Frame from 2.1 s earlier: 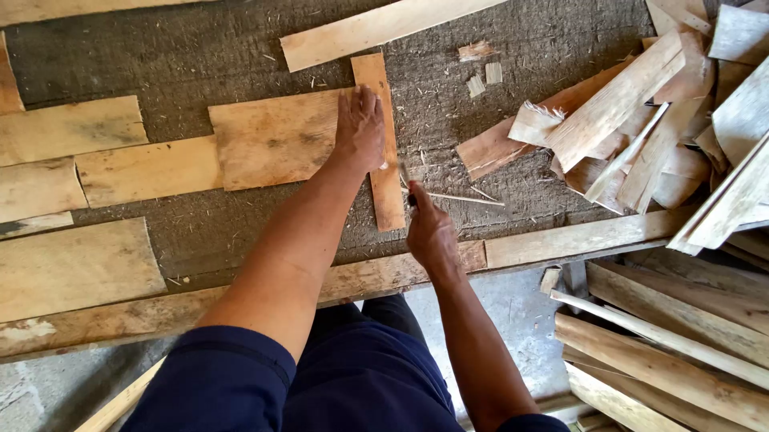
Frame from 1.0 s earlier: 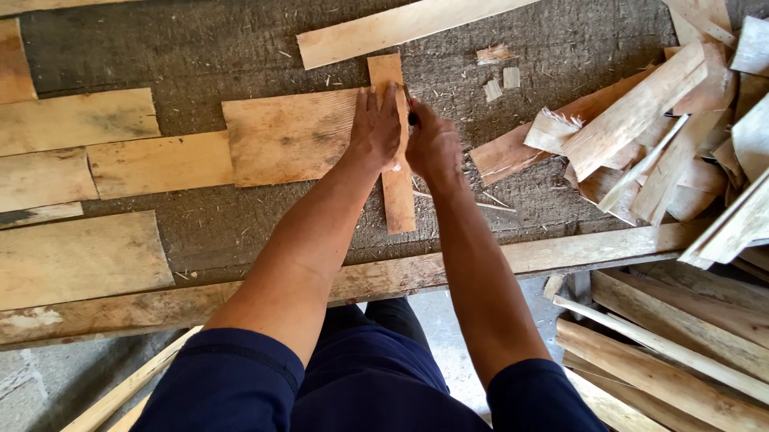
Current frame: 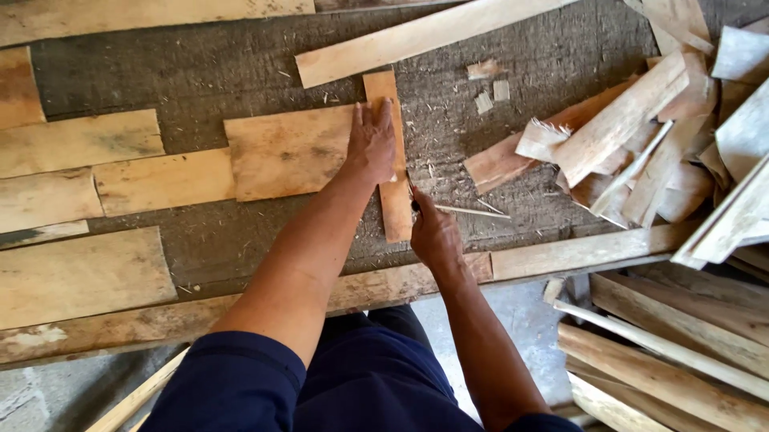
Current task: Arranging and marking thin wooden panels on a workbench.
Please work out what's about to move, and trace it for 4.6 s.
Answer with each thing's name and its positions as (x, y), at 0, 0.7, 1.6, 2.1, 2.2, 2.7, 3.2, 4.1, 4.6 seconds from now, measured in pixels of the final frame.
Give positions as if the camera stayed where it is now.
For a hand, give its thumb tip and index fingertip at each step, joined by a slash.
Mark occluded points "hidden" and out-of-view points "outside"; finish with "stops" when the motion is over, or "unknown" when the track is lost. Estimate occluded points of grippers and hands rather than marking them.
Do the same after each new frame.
red utility knife: (415, 200) (404, 123) (408, 129) (412, 173) (414, 188) (413, 134) (405, 125) (421, 156) (407, 127)
right hand: (420, 212)/(416, 188) (417, 132)/(409, 109) (416, 133)/(406, 119) (423, 183)/(412, 160) (424, 199)/(414, 175) (421, 145)/(418, 126) (416, 135)/(406, 114) (427, 165)/(423, 153) (417, 134)/(411, 116)

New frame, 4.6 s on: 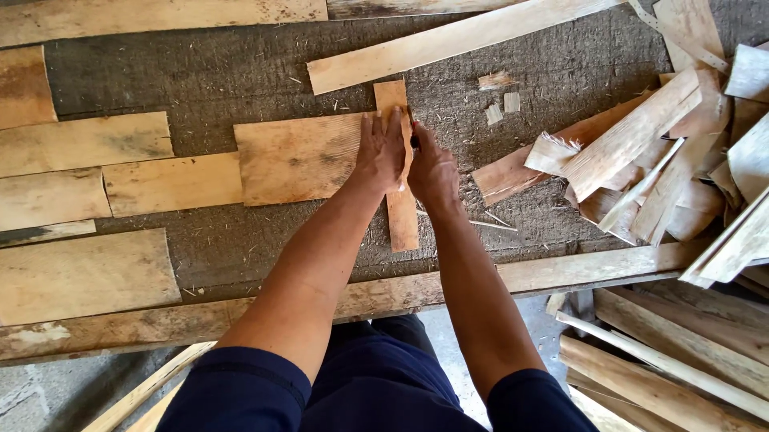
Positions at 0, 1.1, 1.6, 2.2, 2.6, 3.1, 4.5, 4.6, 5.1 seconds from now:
red utility knife: (415, 138) (422, 132) (421, 143) (426, 139) (419, 141) (435, 184) (427, 140) (424, 138) (421, 158)
left hand: (397, 190)/(400, 119) (401, 186)/(397, 124) (405, 168)/(401, 110) (403, 183)/(399, 129) (404, 196)/(401, 138) (398, 197)/(396, 138) (401, 190)/(403, 129) (400, 192)/(403, 129) (402, 187)/(401, 116)
right hand: (424, 145)/(419, 126) (433, 141)/(425, 121) (430, 155)/(419, 132) (433, 147)/(430, 129) (431, 149)/(419, 129) (443, 192)/(434, 174) (438, 148)/(433, 130) (436, 149)/(428, 130) (429, 174)/(423, 151)

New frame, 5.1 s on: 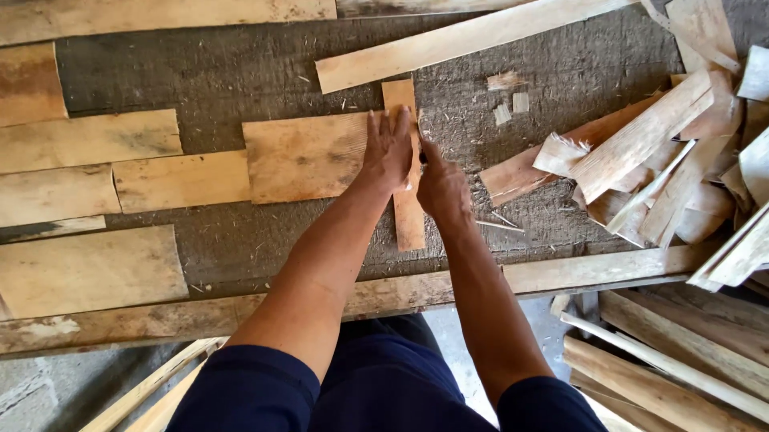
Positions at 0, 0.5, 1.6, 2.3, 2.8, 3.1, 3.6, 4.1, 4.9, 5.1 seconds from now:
red utility knife: (423, 155) (434, 152) (424, 147) (461, 171) (432, 192) (474, 183) (510, 171) (500, 166) (423, 148) (417, 133)
narrow orange-brown wood strip: (405, 164) (406, 170) (405, 171) (405, 174) (405, 167) (452, 153) (488, 145) (486, 142) stops
wide wood panel with dark knot: (327, 156) (327, 156) (327, 156) (327, 156) (327, 156) (337, 159) (337, 150) (332, 139) (326, 141) (323, 142)
left hand: (404, 184)/(403, 113) (401, 188)/(396, 136) (408, 190)/(408, 123) (406, 197)/(406, 123) (408, 184)/(390, 120) (378, 206)/(362, 130) (360, 166)/(363, 155) (357, 98)/(374, 75) (388, 158)/(407, 144) (390, 167)/(401, 134)
right hand: (431, 171)/(425, 148) (444, 159)/(437, 144) (434, 157)/(427, 136) (466, 188)/(467, 164) (395, 228)/(424, 187) (436, 213)/(464, 174) (464, 200)/(501, 163) (481, 186)/(494, 160) (429, 165)/(431, 138) (426, 150)/(423, 117)

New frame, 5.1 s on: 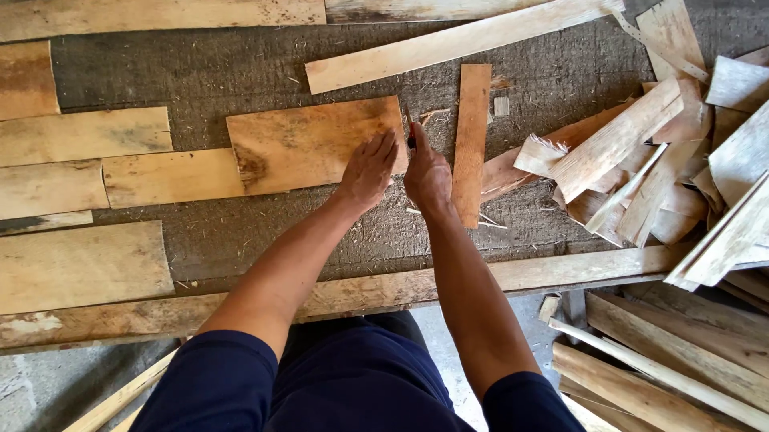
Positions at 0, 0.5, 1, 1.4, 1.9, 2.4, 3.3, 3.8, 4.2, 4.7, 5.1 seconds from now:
red utility knife: (411, 138) (408, 144) (422, 171) (411, 173) (413, 183) (415, 190) (409, 138) (423, 139) (412, 179) (346, 224) (339, 221)
wide wood panel with dark knot: (318, 145) (318, 144) (320, 149) (317, 147) (318, 146) (319, 145) (315, 165) (319, 171) (304, 216) (232, 270) (228, 271)
left hand: (384, 171)/(395, 139) (379, 158)/(396, 133) (377, 167)/(400, 143) (378, 171)/(405, 155) (378, 167)/(406, 152) (383, 165)/(404, 154) (253, 214)/(233, 203) (241, 208)/(231, 205) (236, 246)/(231, 238) (172, 295)/(169, 294) (170, 295)/(167, 296)
right hand: (419, 154)/(417, 123) (418, 154)/(413, 128) (430, 183)/(426, 160) (422, 186)/(418, 161) (422, 197)/(416, 170) (423, 206)/(418, 181) (409, 154)/(414, 145) (413, 161)/(422, 154) (398, 206)/(405, 202) (336, 255)/(342, 249) (333, 251)/(338, 244)

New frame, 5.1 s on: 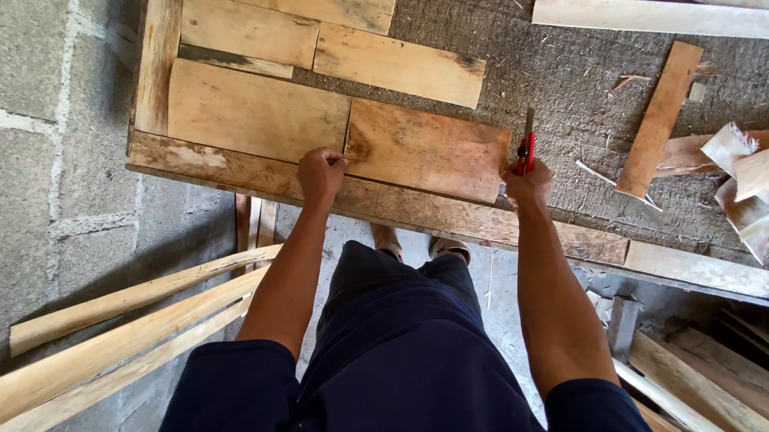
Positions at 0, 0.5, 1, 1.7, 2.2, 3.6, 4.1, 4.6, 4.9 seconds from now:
red utility knife: (526, 149) (528, 149) (528, 155) (528, 156) (529, 156) (531, 156) (532, 156) (560, 162) (642, 184)
left hand: (344, 157)/(339, 158) (345, 160)/(340, 160) (345, 161)/(339, 161) (345, 164)/(333, 161) (346, 167)/(334, 164) (345, 160)/(335, 157) (377, 152)/(356, 116) (381, 151)/(360, 116) (399, 152)/(374, 118)
right hand: (502, 175)/(511, 171) (504, 176)/(512, 170) (501, 175)/(512, 172) (499, 178)/(509, 173) (499, 179)/(510, 175) (502, 175)/(513, 171) (504, 173)/(514, 168) (528, 178)/(537, 177) (600, 196)/(626, 201)

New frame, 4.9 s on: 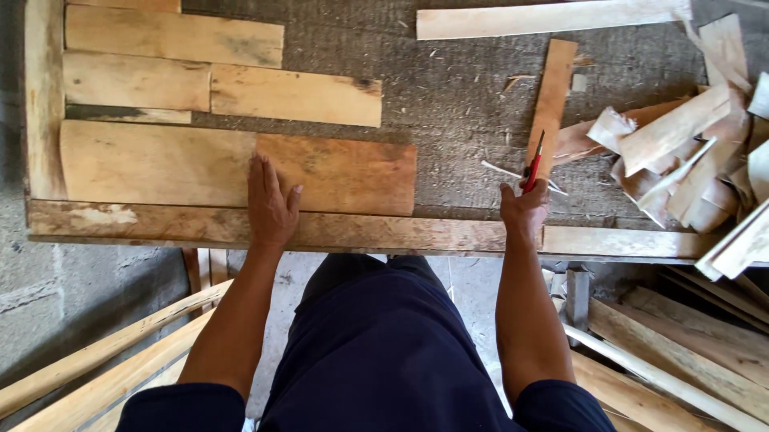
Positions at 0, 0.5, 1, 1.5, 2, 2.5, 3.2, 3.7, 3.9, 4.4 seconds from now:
red utility knife: (533, 168) (555, 154) (681, 161) (718, 164) (678, 185) (598, 172) (540, 72) (501, 82) (501, 103) (494, 95)
narrow orange-brown wood strip: (549, 113) (559, 102) (717, 113) (742, 134) (685, 154) stops
long tan wood panel: (675, 130) (675, 130) (675, 130) (675, 130) (664, 141) (567, 80) (393, 99) (383, 120) (390, 127) (392, 114)
left hand: (299, 184)/(265, 156) (426, 205)/(411, 166) (511, 216)/(519, 180) (511, 221)/(516, 182) (502, 218)/(510, 182) (517, 161)/(509, 149) (305, 143)/(303, 132) (282, 112)/(276, 113) (297, 113)/(292, 108) (298, 97)/(292, 93)
right hand: (502, 185)/(524, 185) (538, 164)/(556, 170) (650, 155)/(663, 167) (686, 170)/(710, 184) (643, 171)/(662, 176) (556, 174)/(565, 175) (507, 79)/(512, 78) (474, 105)/(475, 99) (475, 122)/(477, 120) (465, 111)/(471, 108)

